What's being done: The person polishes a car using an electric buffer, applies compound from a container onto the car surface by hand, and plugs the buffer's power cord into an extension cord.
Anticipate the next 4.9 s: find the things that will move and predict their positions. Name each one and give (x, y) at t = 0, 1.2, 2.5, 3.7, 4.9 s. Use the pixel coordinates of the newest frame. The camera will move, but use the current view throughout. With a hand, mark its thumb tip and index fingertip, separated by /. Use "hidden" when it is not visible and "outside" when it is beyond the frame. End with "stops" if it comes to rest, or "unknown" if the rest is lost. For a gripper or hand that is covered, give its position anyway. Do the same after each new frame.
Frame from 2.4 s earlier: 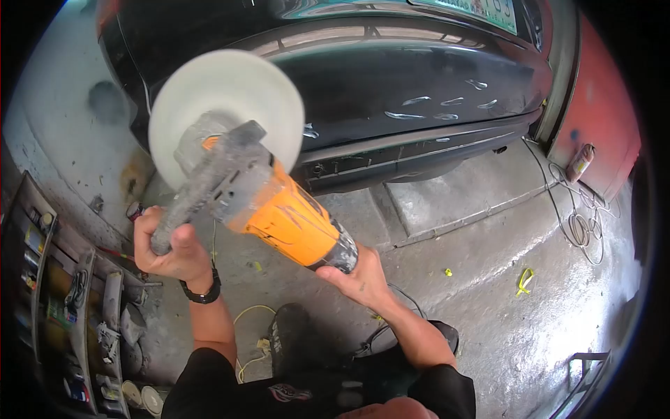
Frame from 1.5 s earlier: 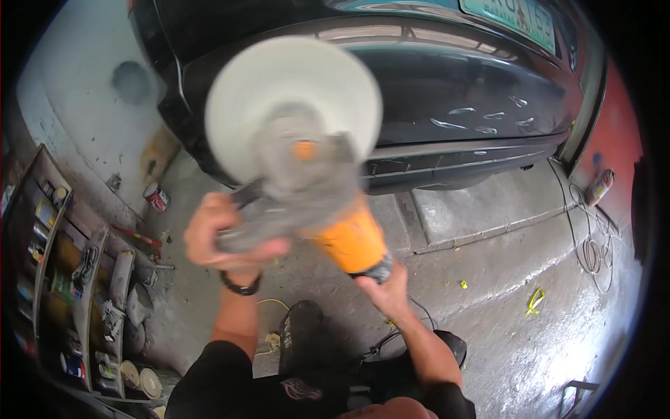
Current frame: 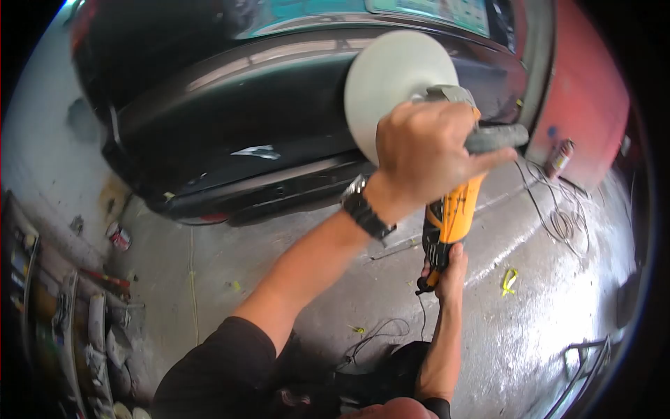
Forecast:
orange electric buffer with white pad: (452, 194) (371, 164) (399, 166) (404, 171) (399, 166)
left hand: (507, 157)/(460, 136) (402, 231)/(365, 207) (423, 236)/(439, 212) (433, 228)/(444, 205) (437, 189)/(418, 156)
right hand: (459, 243)/(433, 250) (347, 259)/(316, 237) (311, 238)/(278, 210) (340, 245)/(294, 223) (367, 247)/(329, 246)

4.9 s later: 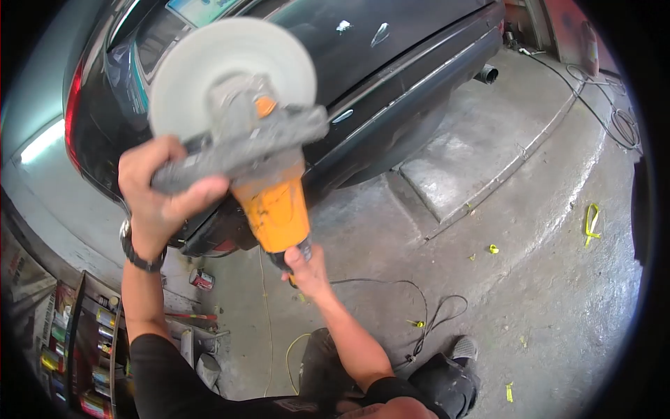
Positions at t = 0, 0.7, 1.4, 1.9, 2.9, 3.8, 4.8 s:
orange electric buffer with white pad: (259, 157) (223, 188) (328, 123) (236, 194) (296, 149) (288, 143) (277, 151)
left hand: (228, 177)/(174, 168) (171, 228)/(148, 213) (334, 115)/(284, 93) (240, 251)/(188, 237) (337, 201)/(292, 176) (297, 193)/(242, 162) (248, 195)/(189, 178)
right hand: (291, 249)/(282, 252) (270, 261)/(276, 260) (328, 216)/(295, 219) (260, 272)/(244, 267) (280, 244)/(244, 232) (284, 233)/(259, 230) (306, 241)/(295, 232)

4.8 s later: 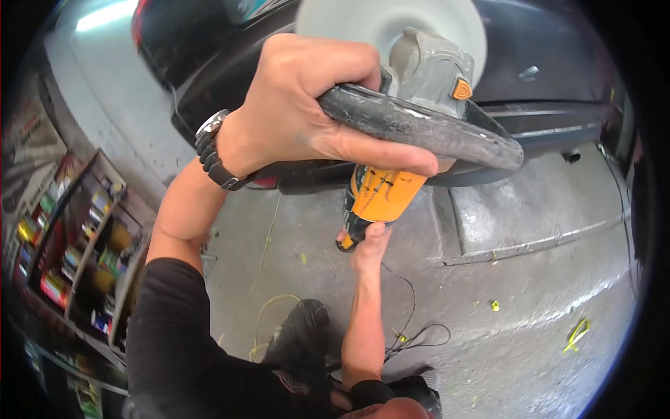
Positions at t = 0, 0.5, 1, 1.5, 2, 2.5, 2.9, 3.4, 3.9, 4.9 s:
orange electric buffer with white pad: (414, 126) (248, 181) (256, 216) (321, 206) (247, 215) (344, 200) (275, 214) (230, 219) (296, 220) (324, 215)
left hand: (396, 164)/(336, 103) (192, 231)/(181, 214) (195, 252)/(206, 246) (243, 248)/(234, 235) (186, 249)/(194, 240) (253, 241)/(233, 218) (208, 248)/(211, 241) (184, 238)/(194, 230) (230, 239)/(233, 230) (246, 240)/(244, 227)
right hand: (380, 226)/(359, 207) (286, 251)/(302, 243) (313, 284)/(329, 270) (365, 306)/(386, 305) (300, 283)/(322, 283) (384, 305)/(393, 302) (325, 302)/(359, 305) (264, 293)/(304, 311) (327, 341)/(365, 353) (364, 336)/(383, 344)

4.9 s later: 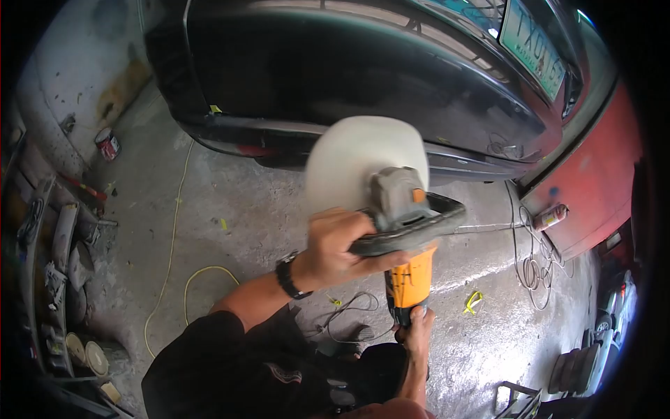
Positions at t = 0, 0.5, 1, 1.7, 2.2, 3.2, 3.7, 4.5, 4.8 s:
orange electric buffer with white pad: (401, 222) (281, 216) (364, 223) (245, 192) (251, 188) (455, 177) (483, 161) (393, 155) (497, 175)
left hand: (406, 260)/(369, 241) (220, 262)/(200, 231) (341, 269)/(303, 249) (175, 249)/(177, 226) (179, 253)/(189, 226) (493, 233)/(471, 207) (511, 228)/(487, 190) (395, 234)/(332, 186) (531, 224)/(513, 194)
right hand: (420, 308)/(401, 312) (339, 296)/(349, 295) (399, 311)/(392, 311) (317, 288)/(342, 275) (323, 286)/(357, 264) (426, 257)/(398, 244) (444, 255)/(412, 235) (394, 251)/(376, 236) (457, 251)/(425, 238)

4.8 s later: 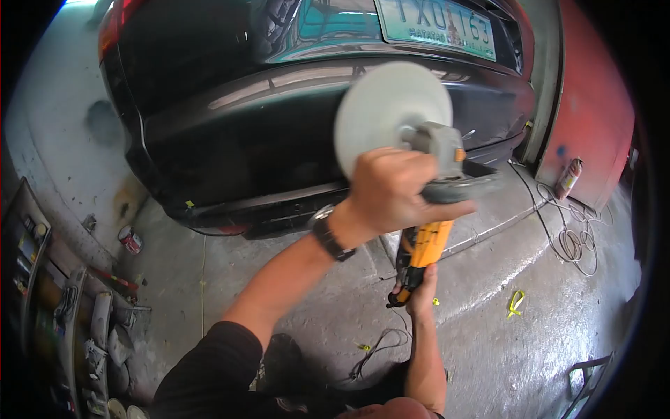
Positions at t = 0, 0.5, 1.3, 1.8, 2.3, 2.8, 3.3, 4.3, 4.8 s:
orange electric buffer with white pad: (434, 173) (367, 179) (245, 81) (160, 78) (202, 24) (114, 91) (134, 100) (178, 128) (233, 193)
left hand: (469, 208)/(427, 188) (361, 239)/(307, 220) (161, 73)/(159, 112) (93, 72)/(93, 93) (140, 2)/(136, 16) (65, 126)/(90, 134) (73, 153)/(105, 163) (93, 163)/(117, 167) (165, 258)/(167, 249)
right hand: (436, 266)/(405, 264) (392, 274)/(377, 268) (350, 186)/(355, 216) (251, 156)/(277, 193) (302, 118)/(305, 161) (211, 87)/(285, 130) (234, 67)/(336, 93) (355, 135)/(406, 199) (353, 294)/(390, 286)

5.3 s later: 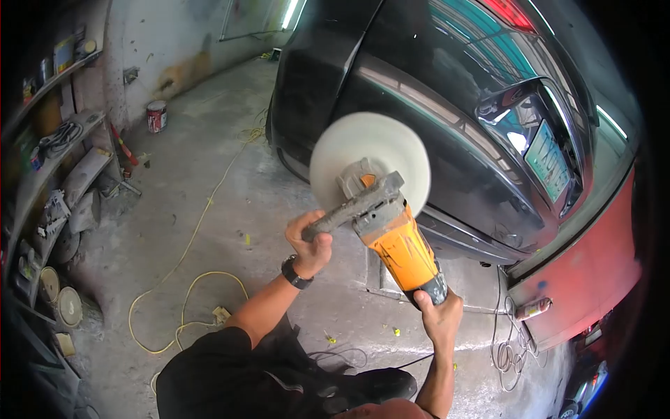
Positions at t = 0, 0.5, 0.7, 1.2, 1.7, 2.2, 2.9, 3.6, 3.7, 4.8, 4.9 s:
orange electric buffer with white pad: (379, 212) (379, 190) (381, 207) (468, 236) (491, 247) (345, 178) (482, 241) (501, 269) (498, 272) (495, 239) (508, 247)
left hand: (327, 237)/(320, 219) (318, 212)/(314, 196) (345, 237)/(320, 219) (484, 268)/(468, 244) (509, 283)/(496, 257) (343, 225)/(305, 188) (502, 268)/(497, 248) (528, 283)/(524, 265) (526, 286)/(522, 268) (517, 248)/(505, 229) (529, 251)/(522, 238)
right hand: (414, 291)/(432, 292) (415, 276)/(434, 277) (401, 279)/(408, 271) (439, 291)/(414, 284) (451, 299)/(426, 282) (333, 252)/(334, 245) (444, 291)/(415, 284) (472, 302)/(445, 289) (468, 304)/(442, 289) (456, 288)/(431, 288) (468, 291)/(440, 292)

